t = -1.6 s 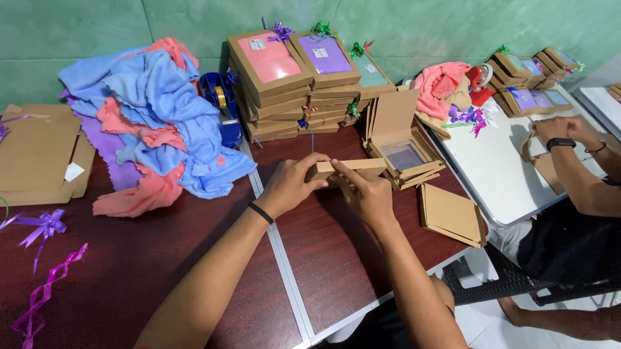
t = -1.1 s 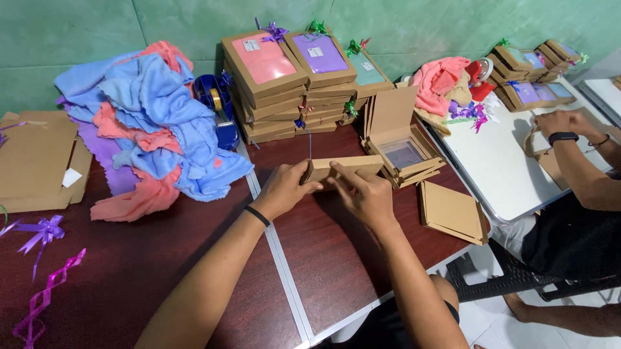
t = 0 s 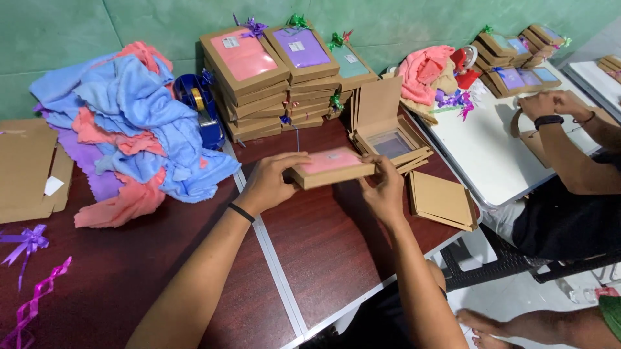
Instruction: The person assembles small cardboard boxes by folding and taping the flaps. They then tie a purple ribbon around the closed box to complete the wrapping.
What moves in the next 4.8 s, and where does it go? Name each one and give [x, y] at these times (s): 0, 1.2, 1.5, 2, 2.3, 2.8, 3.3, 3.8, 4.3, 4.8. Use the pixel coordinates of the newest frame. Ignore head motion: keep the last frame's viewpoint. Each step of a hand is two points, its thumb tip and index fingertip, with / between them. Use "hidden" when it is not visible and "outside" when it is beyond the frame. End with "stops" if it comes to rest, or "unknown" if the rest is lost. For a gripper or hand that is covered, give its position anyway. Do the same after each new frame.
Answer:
cardboard box with pink window: [330, 166] [323, 175] stops
left hand: [304, 180]/[311, 160] [286, 150]/[286, 154] [191, 121]/[193, 109] [200, 124]/[206, 113] [198, 125]/[207, 113] [198, 123]/[207, 118] [201, 118]/[205, 107] [216, 125]/[216, 117] [217, 135]/[204, 129] [214, 134]/[207, 128]
right hand: [355, 173]/[364, 159] [320, 181]/[322, 161] stops

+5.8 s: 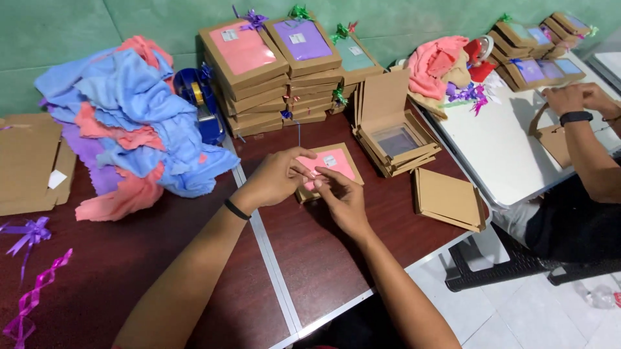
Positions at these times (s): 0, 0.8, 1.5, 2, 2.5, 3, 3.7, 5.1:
cardboard box with pink window: [327, 170] [323, 173] [326, 156] [313, 167] [323, 169] [261, 203] [318, 159] [325, 188]
piece of clear tape: [312, 176] [346, 173] [368, 168] [352, 171] [345, 175] [328, 186] [355, 199] [341, 164]
left hand: [304, 180]/[316, 157] [314, 222]/[312, 162] [302, 156]/[306, 143] [285, 134]/[293, 132] [329, 164]/[318, 141] [284, 223]/[300, 177] [324, 189]/[325, 168] [328, 174]/[330, 166]
right hand: [314, 184]/[317, 166] [351, 175]/[349, 175] [370, 169]/[376, 167] [354, 171]/[362, 166] [346, 176]/[358, 169] [329, 188]/[341, 179] [356, 202]/[365, 196] [338, 171]/[344, 144]

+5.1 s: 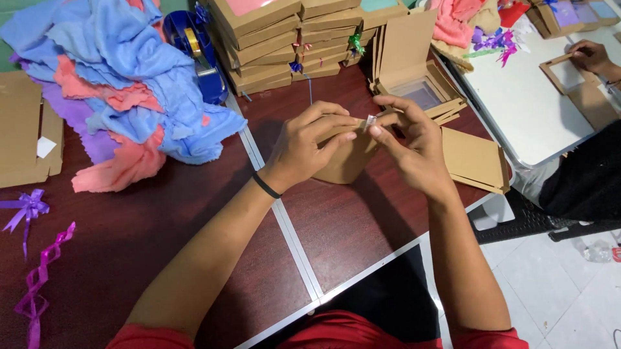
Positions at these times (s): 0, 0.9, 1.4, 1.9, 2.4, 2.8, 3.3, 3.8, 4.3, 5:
cardboard box with pink window: [344, 150] [359, 139] [360, 143] [352, 142] [356, 146] [366, 177] [355, 185] [334, 172] stops
magenta pull-bow ribbon: [41, 273] [41, 273] [41, 273] [41, 273] [41, 273] [41, 273] [41, 273] [41, 273] [41, 273] [247, 171]
left hand: [355, 134]/[357, 124] [351, 135]/[353, 121] [344, 138]/[358, 130] [343, 133]/[354, 128] [341, 186]/[349, 109] [339, 183]/[339, 168] [349, 149]/[351, 124] [66, 201]/[0, 186] [92, 227]/[23, 203] [258, 107]/[252, 91]
right hand: [366, 131]/[374, 98] [363, 125]/[381, 99] [358, 136]/[389, 104] [350, 139]/[352, 125] [369, 147]/[364, 137] [384, 187]/[400, 176] [396, 192]/[398, 167] [375, 177]/[385, 163] [376, 177]/[388, 165] [362, 196]/[369, 176]

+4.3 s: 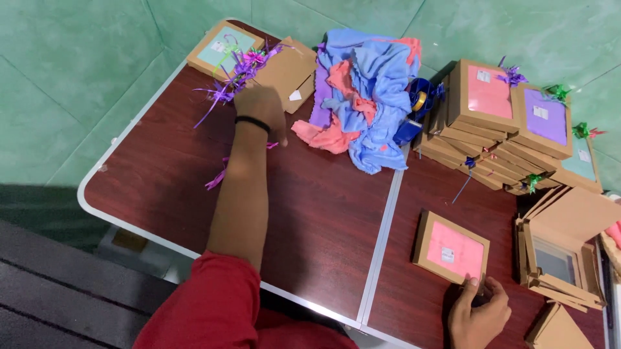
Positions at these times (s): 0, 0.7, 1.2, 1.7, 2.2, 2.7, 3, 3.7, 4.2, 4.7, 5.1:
magenta pull-bow ribbon: [227, 164] [447, 184] [510, 182] [492, 146] [527, 152] [537, 154] [559, 149] [574, 155] [571, 153] [559, 153] [555, 154]
left hand: [285, 146]/[271, 109] [477, 158]/[476, 148] [518, 127]/[512, 123] [494, 131]/[488, 129] [539, 153]/[552, 135] [539, 152]/[541, 143] [535, 159]/[541, 147] [550, 164]/[555, 152] [548, 156]/[552, 150] [538, 155]/[537, 151] [537, 154]/[539, 149]
right hand: [473, 279]/[489, 281] [451, 281]/[468, 273] [479, 248]/[526, 208] [482, 170]/[491, 160] [522, 164]/[513, 157] [565, 164]/[549, 152] [555, 165]/[573, 140] [554, 163]/[597, 139] [541, 165]/[588, 141] [565, 170]/[569, 141] [546, 177]/[572, 145]

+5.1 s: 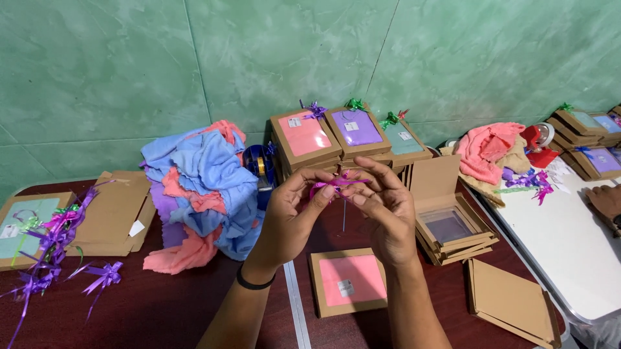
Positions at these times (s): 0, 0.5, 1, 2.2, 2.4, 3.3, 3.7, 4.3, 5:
magenta pull-bow ribbon: [338, 186] [341, 189] [340, 194] [342, 218] [343, 216] [354, 205] [355, 204] [358, 209] [348, 216]
left hand: [332, 189]/[335, 180] [337, 192]/[340, 183] [340, 193]/[342, 189] [348, 203]/[353, 192] [354, 203]/[360, 187] [367, 215]/[369, 198] [367, 214]/[371, 197] [365, 210]/[353, 184] [353, 203]/[359, 191]
right hand: [356, 199]/[359, 160] [349, 198]/[349, 172] [343, 191]/[345, 179] [364, 182]/[361, 169] [365, 182]/[362, 167] [367, 178]/[362, 172] [367, 176]/[363, 171] [379, 171]/[373, 165] [369, 178]/[366, 171]

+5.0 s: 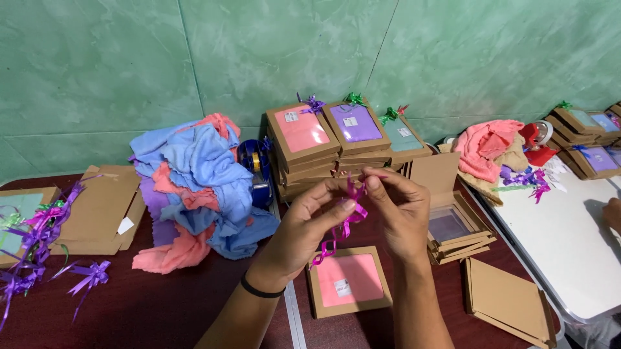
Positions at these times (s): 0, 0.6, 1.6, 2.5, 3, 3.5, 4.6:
magenta pull-bow ribbon: [347, 216] [344, 217] [351, 207] [352, 209] [344, 205] [335, 226] [355, 207]
left hand: [352, 203]/[359, 190] [357, 207]/[365, 188] [366, 217]/[368, 213] [367, 219]/[369, 214] [360, 213]/[361, 209] [344, 210]/[348, 208] [363, 213]/[367, 195]
right hand: [369, 177]/[366, 169] [374, 178]/[367, 172] [371, 182]/[364, 171] [387, 171]/[375, 163] [370, 188]/[364, 184] [383, 183]/[375, 176] [370, 182]/[367, 184]

